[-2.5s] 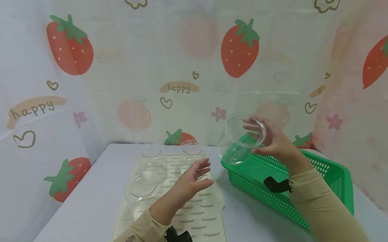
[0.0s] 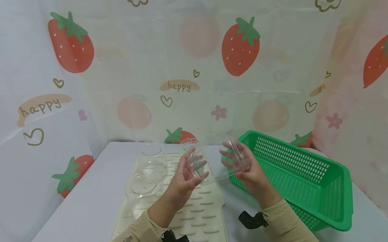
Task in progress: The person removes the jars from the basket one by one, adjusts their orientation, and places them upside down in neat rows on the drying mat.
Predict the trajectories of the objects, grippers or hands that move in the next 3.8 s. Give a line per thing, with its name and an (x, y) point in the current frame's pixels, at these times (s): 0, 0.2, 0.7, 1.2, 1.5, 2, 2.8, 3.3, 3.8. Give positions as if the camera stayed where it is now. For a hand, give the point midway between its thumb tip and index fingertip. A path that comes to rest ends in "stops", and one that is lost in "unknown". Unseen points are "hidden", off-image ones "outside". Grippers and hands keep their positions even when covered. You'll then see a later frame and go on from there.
clear plastic jar: (217, 160) (216, 160) (214, 159) (210, 165) (210, 169) (208, 173) (207, 173) (205, 178) hidden
left hand: (196, 157) (195, 157) (193, 158) (194, 162) (198, 164) (198, 167) (197, 164) (190, 161) unknown
right hand: (229, 153) (233, 151) (236, 144) (211, 160) (210, 166) (208, 170) (209, 168) (205, 172) unknown

